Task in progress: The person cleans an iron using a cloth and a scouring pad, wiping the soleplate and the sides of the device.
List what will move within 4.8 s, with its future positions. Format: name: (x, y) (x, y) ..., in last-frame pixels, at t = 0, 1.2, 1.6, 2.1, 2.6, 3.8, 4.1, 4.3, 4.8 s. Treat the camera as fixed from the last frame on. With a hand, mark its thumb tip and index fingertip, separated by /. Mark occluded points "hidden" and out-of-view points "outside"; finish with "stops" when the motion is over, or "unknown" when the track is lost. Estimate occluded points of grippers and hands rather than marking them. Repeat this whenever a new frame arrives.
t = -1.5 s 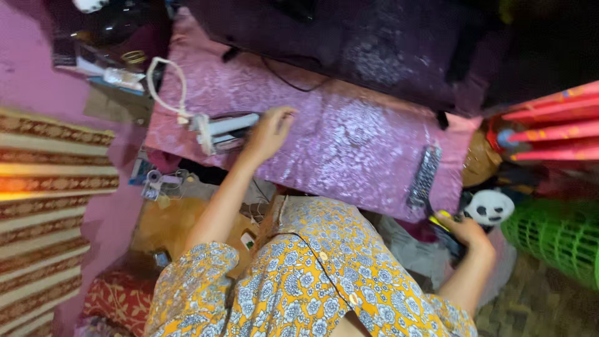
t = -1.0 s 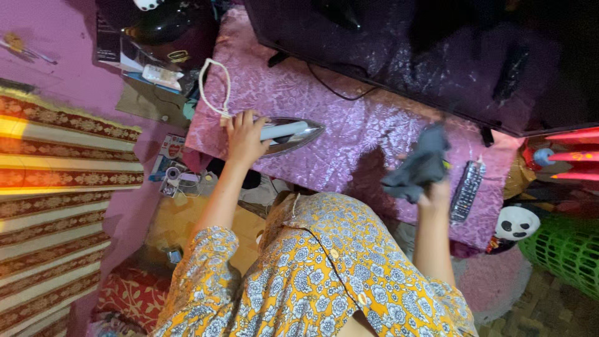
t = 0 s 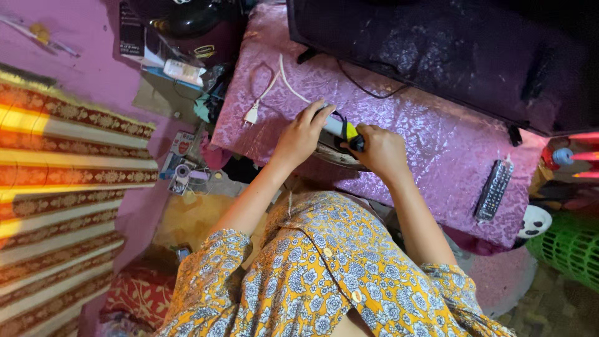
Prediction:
light blue and chrome iron with white cord: (335, 139) (394, 180) (439, 169) (412, 179) (431, 186) (399, 142) (382, 147) (399, 146) (395, 141)
dark gray and yellow cleaning cloth: (353, 136) (437, 182) (488, 184) (459, 186) (496, 202) (442, 131) (420, 131) (389, 133) (388, 129)
left hand: (324, 122)/(332, 104) (351, 64)/(353, 73) (307, 106)/(328, 79) (423, 142)/(420, 134) (355, 89)/(354, 92) (407, 136)/(401, 109) (394, 134)/(385, 116) (382, 126)/(378, 114) (384, 122)/(375, 106)
right hand: (341, 145)/(358, 133) (421, 191)/(440, 176) (460, 185)/(489, 176) (439, 193)/(463, 179) (464, 203)/(488, 188) (430, 144)/(440, 131) (409, 141)/(421, 120) (383, 141)/(397, 119) (392, 133)/(400, 114)

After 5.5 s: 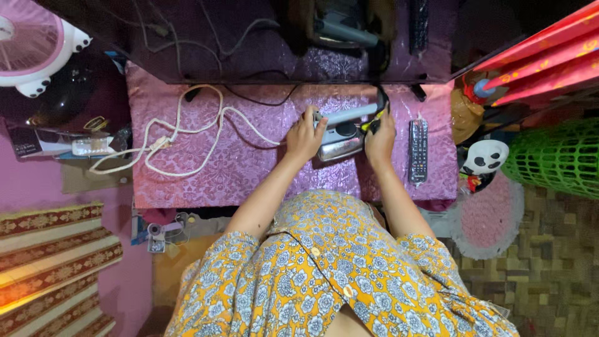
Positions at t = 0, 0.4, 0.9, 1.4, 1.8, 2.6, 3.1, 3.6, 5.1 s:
dark gray and yellow cleaning cloth: (376, 118) (334, 139) (333, 136) (370, 134) (339, 133) (346, 147) (360, 143) (332, 151) (378, 137)
left hand: (325, 119)/(316, 112) (323, 117)/(315, 111) (320, 114)/(310, 108) (318, 115)/(310, 110) (320, 117)/(312, 112) (319, 116)/(312, 112) (320, 115)/(313, 111) (316, 107)/(308, 106) (317, 109)/(308, 106)
right hand: (367, 132)/(375, 109) (327, 153)/(329, 137) (326, 148)/(332, 135) (362, 143)/(366, 127) (335, 136)/(339, 125) (347, 152)/(344, 133) (360, 127)/(363, 131) (333, 158)/(336, 137) (380, 132)/(382, 120)

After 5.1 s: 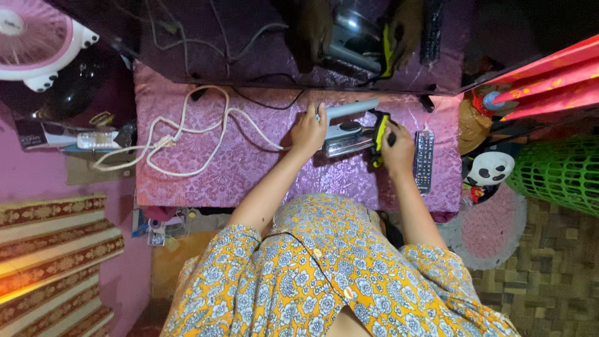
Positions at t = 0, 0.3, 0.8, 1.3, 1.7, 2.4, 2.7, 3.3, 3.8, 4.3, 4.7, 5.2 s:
dark gray and yellow cleaning cloth: (382, 138) (334, 150) (365, 137) (362, 144) (352, 141) (375, 135) (376, 134) (372, 133) (394, 136) (359, 114) (372, 112) (374, 119)
left hand: (323, 107)/(313, 103) (320, 104)/(312, 102) (325, 112)/(317, 109) (327, 113)/(319, 108) (324, 111)/(317, 107) (326, 108)/(316, 104) (325, 106)/(315, 101) (324, 106)/(314, 101) (324, 109)/(312, 103) (328, 114)/(316, 111) stops
right hand: (385, 133)/(387, 121) (338, 156)/(341, 140) (364, 124)/(364, 120) (328, 150)/(336, 131) (328, 164)/(337, 131) (366, 160)/(365, 136) (363, 156)/(366, 133) (358, 160)/(356, 137) (404, 122)/(401, 119) (348, 108)/(356, 102) (384, 87)/(378, 94) (385, 107)/(381, 106)

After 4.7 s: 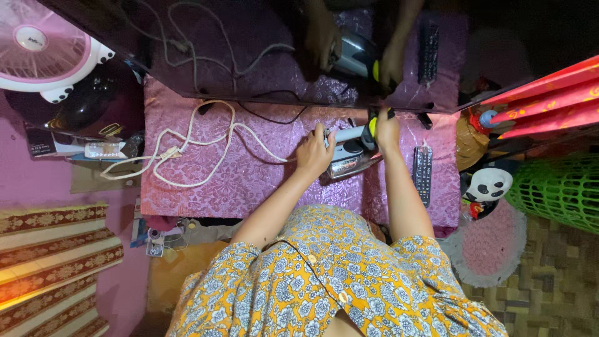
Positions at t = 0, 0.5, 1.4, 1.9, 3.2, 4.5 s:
light blue and chrome iron with white cord: (349, 153) (349, 152) (344, 156) (353, 157) (324, 162) (323, 161)
dark gray and yellow cleaning cloth: (373, 128) (375, 135) (363, 136) (381, 137) (317, 150) (345, 172)
left hand: (334, 134)/(323, 130) (333, 133)/(323, 131) (333, 135)/(323, 132) (333, 140)/(327, 132) (302, 132)/(315, 144) (309, 143)/(299, 135)
right hand: (384, 105)/(378, 112) (386, 124)/(382, 123) (354, 136)/(357, 126) (381, 119)/(379, 130) (305, 158)/(321, 141) (336, 177)/(350, 166)

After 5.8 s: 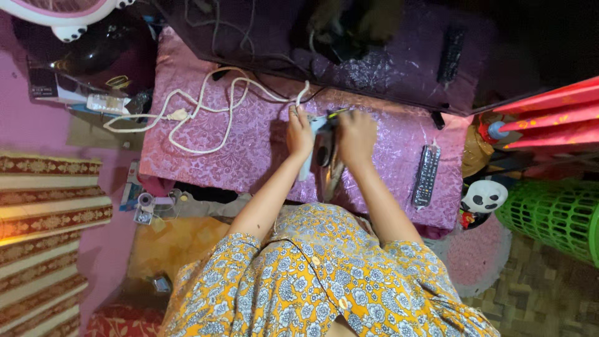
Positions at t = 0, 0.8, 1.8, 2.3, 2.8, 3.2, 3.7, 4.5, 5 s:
light blue and chrome iron with white cord: (322, 150) (328, 147) (321, 155) (317, 151) (318, 146) (326, 149) (330, 152) (340, 141) (344, 136)
dark gray and yellow cleaning cloth: (340, 118) (343, 136) (322, 133) (323, 128) (328, 123) (330, 150) (349, 132) (359, 146) (368, 116)
left hand: (302, 109)/(295, 103) (309, 119)/(307, 115) (299, 127)/(298, 122) (297, 128)/(298, 124) (300, 126)/(301, 123) (305, 125)/(308, 124) (304, 126)/(308, 125) (328, 108)/(330, 108) (337, 94)/(338, 93)
right hand: (338, 127)/(339, 114) (333, 139)/(345, 124) (327, 148)/(321, 127) (321, 145)/(324, 124) (323, 143)/(330, 120) (328, 169)/(328, 143) (341, 141)/(355, 129) (357, 164)/(361, 139) (363, 135)/(370, 108)

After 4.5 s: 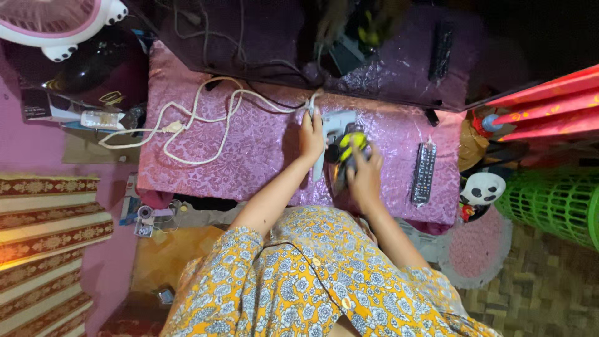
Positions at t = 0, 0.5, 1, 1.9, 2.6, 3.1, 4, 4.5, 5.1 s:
dark gray and yellow cleaning cloth: (351, 150) (358, 119) (347, 134) (354, 139) (341, 112) (362, 115) (347, 113) (345, 115) (346, 109)
left hand: (318, 114)/(321, 113) (326, 99)/(327, 98) (330, 101)/(328, 99) (327, 102)/(326, 102) (326, 105)/(328, 105) (337, 110)/(333, 105) (330, 111)/(327, 105) stops
right hand: (350, 168)/(353, 143) (354, 139)/(359, 112) (342, 150)/(341, 127) (340, 167)/(339, 139) (337, 117)/(347, 103) (358, 110)/(363, 103) (343, 117)/(350, 100) stops

